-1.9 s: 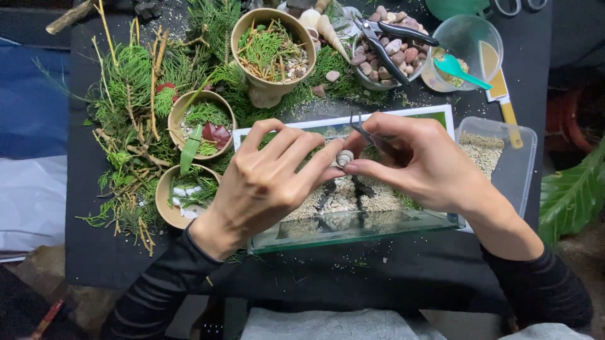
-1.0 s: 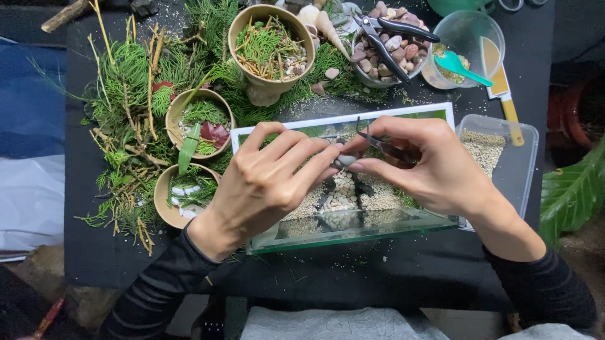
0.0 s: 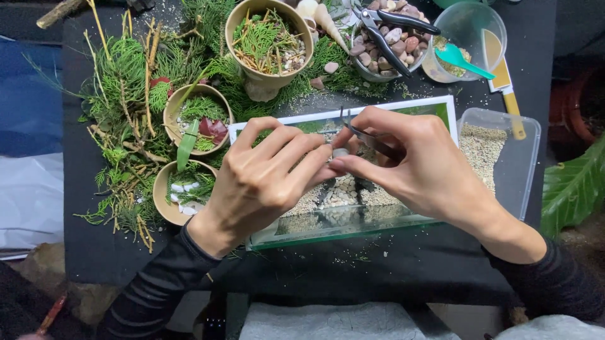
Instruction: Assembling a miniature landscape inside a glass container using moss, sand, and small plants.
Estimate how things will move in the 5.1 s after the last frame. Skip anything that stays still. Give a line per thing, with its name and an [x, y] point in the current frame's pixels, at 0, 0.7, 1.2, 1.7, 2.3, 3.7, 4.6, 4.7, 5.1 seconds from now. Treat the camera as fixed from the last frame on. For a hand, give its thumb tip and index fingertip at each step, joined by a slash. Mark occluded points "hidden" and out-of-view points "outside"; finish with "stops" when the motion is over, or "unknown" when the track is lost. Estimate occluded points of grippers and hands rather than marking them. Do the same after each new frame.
curved metal tweezers: [369, 138] hidden hidden [431, 117] [393, 167] [384, 178] hidden hidden hidden
small gray spiral snail shell: [338, 156] [392, 168] [429, 119] [406, 99] [370, 160] [383, 158] hidden hidden hidden
left hand: [346, 165]/[328, 147] [336, 135]/[305, 116] [332, 136]/[286, 151] [326, 147]/[287, 178] [344, 142]/[351, 141] [326, 139]/[329, 146] [325, 136]/[333, 132] [324, 139]/[338, 129] [334, 138]/[338, 131]
right hand: [333, 164]/[340, 149] [388, 172]/[400, 156] [429, 122]/[442, 97] [409, 101]/[406, 68] [387, 178]/[390, 159] [392, 184]/[410, 182] [394, 152]/[390, 161] [393, 151]/[390, 161] [432, 154]/[404, 152]

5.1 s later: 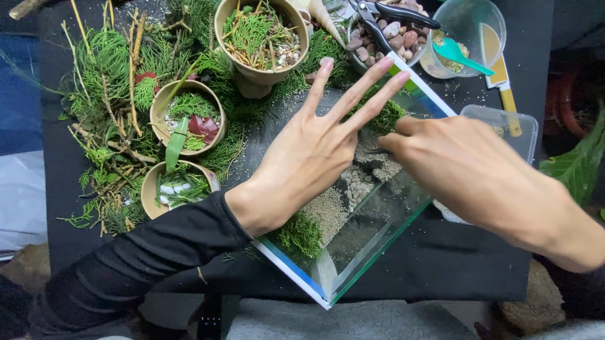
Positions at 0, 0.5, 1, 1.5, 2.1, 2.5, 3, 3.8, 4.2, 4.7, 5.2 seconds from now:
left hand: [332, 134]/[336, 127] [334, 142]/[336, 140] [346, 161]/[337, 130] [351, 162]/[341, 124] stops
right hand: [432, 150]/[404, 149] [476, 163]/[437, 164] [415, 137]/[422, 156] [405, 132]/[417, 157] [397, 135]/[405, 147] [396, 136]/[405, 146] [406, 141]/[411, 155] [388, 144]/[397, 154] [391, 144]/[402, 152] [390, 141]/[400, 147] [399, 137]/[402, 153]

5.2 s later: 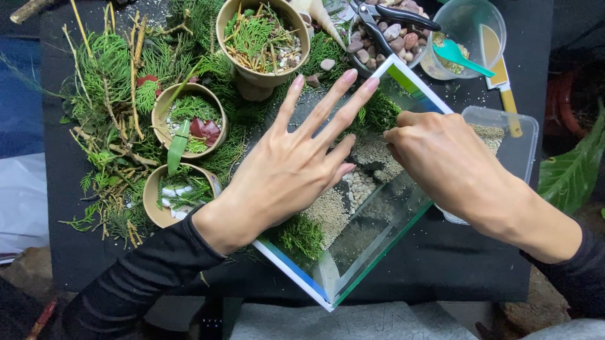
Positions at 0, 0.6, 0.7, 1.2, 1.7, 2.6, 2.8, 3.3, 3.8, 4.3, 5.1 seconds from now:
curved metal tweezers: hidden hidden [398, 148] hidden hidden hidden hidden [410, 110] [389, 129] [390, 148] [485, 61]
small white seashell: hidden hidden hidden hidden hidden [301, 1] outside [364, 140] [355, 156] [343, 167] [449, 49]
left hand: [352, 166]/[345, 129] [354, 166]/[345, 134] [356, 167]/[344, 133] [362, 199]/[359, 155] [359, 202]/[359, 145] [366, 199]/[360, 144] [363, 198]/[363, 140] [369, 179]/[341, 134] [358, 168]/[338, 149] [347, 169]/[333, 152] [328, 173]/[305, 134]
right hand: [400, 140]/[403, 156] [401, 155]/[404, 149] [407, 158]/[409, 153] [474, 133]/[461, 110] outside [303, 5]/outside outside [366, 153]/[347, 133] [343, 172]/[356, 155] [359, 170]/[346, 145] [442, 59]/[450, 40]

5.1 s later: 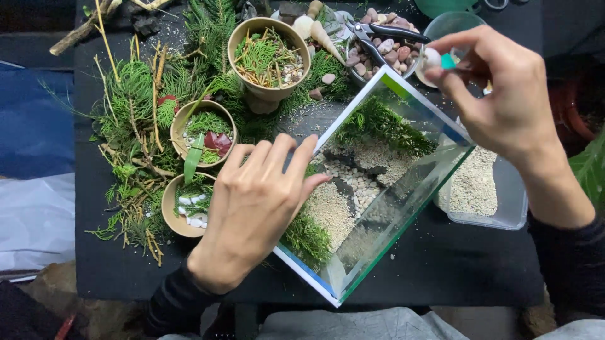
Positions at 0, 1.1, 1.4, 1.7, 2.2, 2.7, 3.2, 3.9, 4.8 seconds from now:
rectangular glass tank: [354, 183] [355, 182] [346, 180] [341, 181] stops
curved metal tweezers: [465, 68] [472, 79] [465, 111] [458, 143] [318, 190] hidden hidden [352, 189] hidden
small white seashell: [430, 59] [451, 88] [457, 122] [471, 123] [308, 199] hidden hidden [285, 183] [285, 183]
left hand: [327, 175]/[305, 140] [282, 146]/[305, 128] [303, 133]/[301, 114] [307, 132]/[300, 115] [303, 138]/[293, 118] [300, 136]/[292, 119] stops
right hand: [426, 69]/[432, 52] [458, 87]/[434, 90] [464, 126]/[461, 122] [483, 128]/[470, 120] [322, 204]/[310, 186] [305, 188]/[287, 178] [308, 184]/[285, 176] [365, 196]/[332, 171] [318, 196]/[300, 186]

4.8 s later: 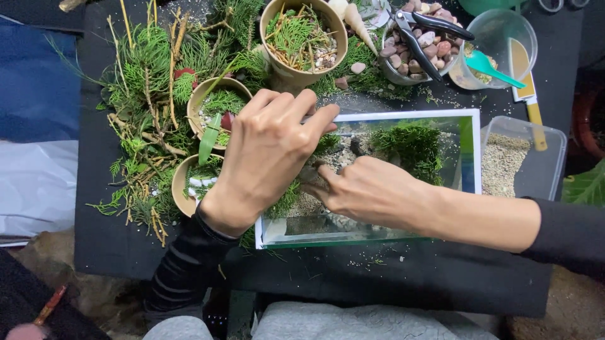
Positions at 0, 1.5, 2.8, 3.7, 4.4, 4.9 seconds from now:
left hand: [332, 124]/[327, 108] [330, 126]/[327, 110] [331, 127]/[327, 107] [317, 113]/[324, 104] [303, 129]/[324, 111] [302, 124]/[324, 109]
right hand: [338, 190]/[320, 177] [349, 190]/[338, 182] [363, 174]/[313, 171] [479, 192]/[489, 165] [431, 160]/[463, 88] outside/[302, 8]

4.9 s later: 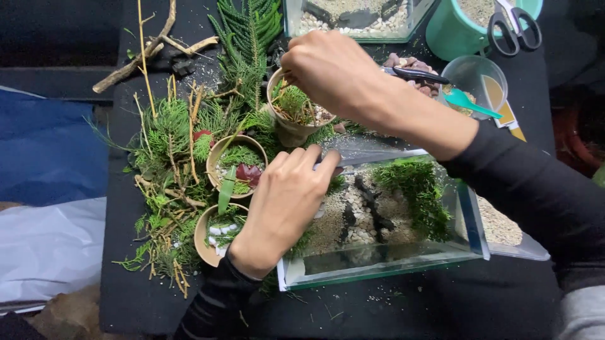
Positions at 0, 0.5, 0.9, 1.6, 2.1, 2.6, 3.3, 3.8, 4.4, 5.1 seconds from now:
curved metal tweezers: hidden hidden hidden hidden hidden [298, 56] [305, 53] [344, 126] [355, 107] [346, 94]
tiny thin twig: hidden hidden hidden hidden hidden hidden hidden [321, 123] [309, 125] [301, 123]
left hand: [310, 171]/[328, 157] [307, 172]/[328, 159] [331, 170]/[331, 164] [333, 171]/[329, 166] [330, 170]/[329, 164] [331, 171]/[329, 163] [335, 170]/[328, 162] [322, 141]/[311, 124] [301, 132]/[296, 129] [296, 130]/[294, 127]
right hand: [287, 67]/[301, 77] [303, 88]/[304, 90] [295, 57]/[304, 72] [300, 64]/[296, 63] [307, 50]/[310, 73] [287, 70]/[292, 60] [298, 72]/[311, 61] [329, 140]/[331, 129] [330, 120]/[331, 97] [350, 115]/[332, 80]

